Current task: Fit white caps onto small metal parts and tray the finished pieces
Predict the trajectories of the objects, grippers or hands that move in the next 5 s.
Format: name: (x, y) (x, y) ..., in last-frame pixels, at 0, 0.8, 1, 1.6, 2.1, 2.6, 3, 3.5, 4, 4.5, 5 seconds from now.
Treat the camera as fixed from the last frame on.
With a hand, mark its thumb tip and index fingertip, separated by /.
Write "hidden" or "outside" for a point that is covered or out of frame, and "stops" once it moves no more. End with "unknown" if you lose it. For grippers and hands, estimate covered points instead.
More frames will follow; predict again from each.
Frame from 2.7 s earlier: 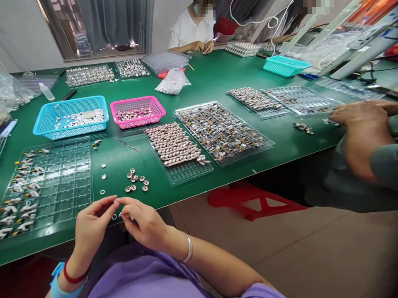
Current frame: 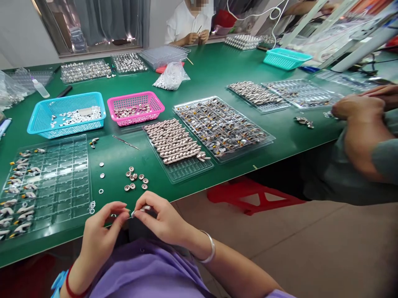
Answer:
white earbud with metal end: (138, 212) (138, 211) (139, 215) (136, 214) (135, 217) (135, 214) (136, 214) (134, 216) (134, 220) (133, 225) (136, 222)
left hand: (125, 213)/(125, 208) (126, 207)/(128, 198) (128, 213)/(128, 205) (133, 221)/(132, 214) (129, 223)/(132, 218) (130, 224)/(132, 217) (130, 225)/(130, 217) (130, 225)/(130, 218) (126, 227)/(128, 220) (125, 233)/(133, 232) (126, 231)/(132, 225)
right hand: (136, 214)/(138, 215) (135, 213)/(135, 214) (137, 217)/(136, 218) (136, 216)/(137, 219) (134, 220)/(136, 223) (134, 217)/(137, 220) (136, 216)/(137, 219) (134, 218)/(136, 222) (133, 221)/(133, 226) (129, 231)/(132, 227) (130, 228)/(127, 228)

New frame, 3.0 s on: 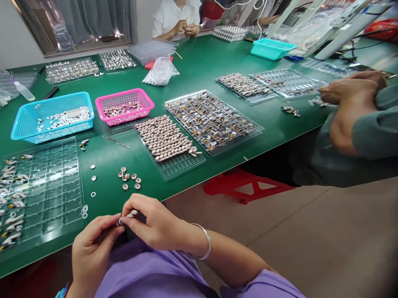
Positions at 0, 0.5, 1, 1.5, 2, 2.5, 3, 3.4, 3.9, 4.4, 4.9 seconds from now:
white earbud with metal end: (127, 217) (126, 219) (125, 223) (124, 229) (127, 226) (119, 227) (123, 235) (125, 236) (122, 233) (122, 224) (124, 224)
small white round cap: (119, 222) (118, 223) hidden hidden hidden (113, 229) (115, 229) (117, 228) (119, 227) (120, 219) (125, 220)
left hand: (122, 229)/(122, 220) (122, 229)/(121, 222) (118, 231)/(120, 224) (117, 238)/(125, 236) (118, 236)/(122, 230) (113, 234)/(112, 224) (127, 235)/(126, 228) (127, 235)/(126, 230) (118, 228)/(124, 222) (119, 232)/(118, 234) (120, 230)/(117, 238)
right hand: (126, 220)/(128, 223) (125, 222)/(127, 225) (124, 225)/(124, 230) (120, 235)/(123, 231) (119, 234)/(119, 232) (116, 230)/(118, 231) (129, 239)/(118, 237) (129, 244)/(121, 240) (127, 235)/(120, 232) (126, 238)/(123, 225) (123, 244)/(123, 225)

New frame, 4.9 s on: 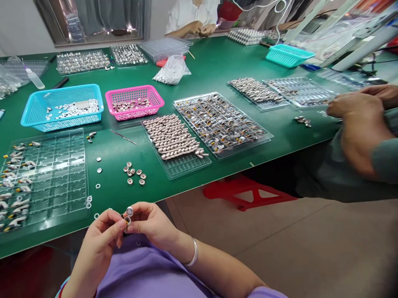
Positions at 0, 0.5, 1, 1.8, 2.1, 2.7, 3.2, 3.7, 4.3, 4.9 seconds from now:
white earbud with metal end: (129, 215) (128, 216) (126, 218) (127, 225) (128, 222) (128, 222) (125, 224) (126, 226) (127, 234) (128, 234)
left hand: (124, 220)/(120, 228) (126, 223)/(123, 227) (124, 224)/(122, 229) (125, 230)/(128, 220) (121, 228)/(127, 219) (122, 226)/(126, 221) (121, 228)/(125, 224) (127, 229)/(126, 231) (127, 234)/(126, 259) (128, 238)/(127, 264)
right hand: (128, 233)/(127, 216) (127, 236)/(129, 219) (127, 238)/(128, 220) (128, 235)/(126, 224) (128, 237)/(130, 226) (132, 226)/(124, 223) (131, 230)/(120, 225) (131, 228)/(124, 227) (130, 237)/(128, 231) (129, 239)/(127, 234)

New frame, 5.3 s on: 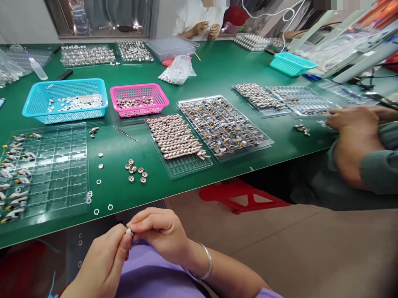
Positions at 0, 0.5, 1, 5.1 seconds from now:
white earbud with metal end: (129, 233) (128, 237) (127, 238) (197, 158)
left hand: (130, 237)/(130, 260) (129, 239)/(127, 266) (128, 242)/(126, 269) unknown
right hand: (133, 233)/(129, 235) (134, 236)/(131, 244) (132, 243)/(130, 246) (136, 159)/(134, 163)

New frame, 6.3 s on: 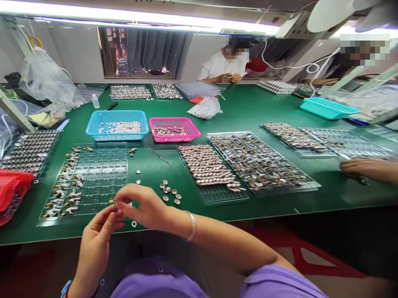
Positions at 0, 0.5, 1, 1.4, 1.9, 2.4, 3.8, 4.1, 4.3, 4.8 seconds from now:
white earbud with yellow tab: (117, 204) (162, 223) (168, 233) (176, 249) (178, 254) (176, 256) hidden hidden (190, 222) (179, 226)
small white round cap: (138, 181) (138, 181) (138, 181) (138, 181) (138, 181) (138, 181) (142, 177) (154, 203) (157, 225) (162, 232)
left hand: (114, 214)/(116, 208) (154, 231)/(153, 229) (155, 238)/(156, 236) (170, 252)/(162, 253) (169, 254)/(167, 257) (166, 253)/(169, 266) (146, 178)/(148, 178) (161, 205)/(162, 200) (165, 228)/(164, 221) (166, 237)/(167, 230)
right hand: (115, 204)/(112, 204) (165, 228)/(159, 230) (172, 234)/(171, 241) (176, 249)/(174, 250) (177, 256)/(174, 258) (174, 257)/(172, 259) unknown

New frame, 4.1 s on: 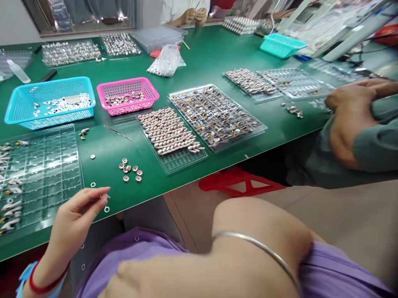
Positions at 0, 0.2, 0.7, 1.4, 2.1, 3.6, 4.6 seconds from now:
white earbud with yellow tab: hidden (123, 219) (122, 222) (121, 224) (125, 233) (133, 210) (130, 212)
small white round cap: (105, 196) (108, 221) (111, 227) (111, 230) (113, 241) (128, 212) (122, 215)
left hand: (106, 200)/(109, 193) (113, 224)/(112, 216) (116, 231)/(116, 224) (113, 233)/(107, 222) (112, 248)/(109, 245) (123, 208)/(123, 206) (125, 221)/(122, 213)
right hand: (117, 297)/outside (121, 229)/(122, 236) (119, 228)/(122, 229) (120, 230)/(122, 232) (118, 245)/(122, 241) (133, 213)/(134, 216) (126, 216)/(129, 216)

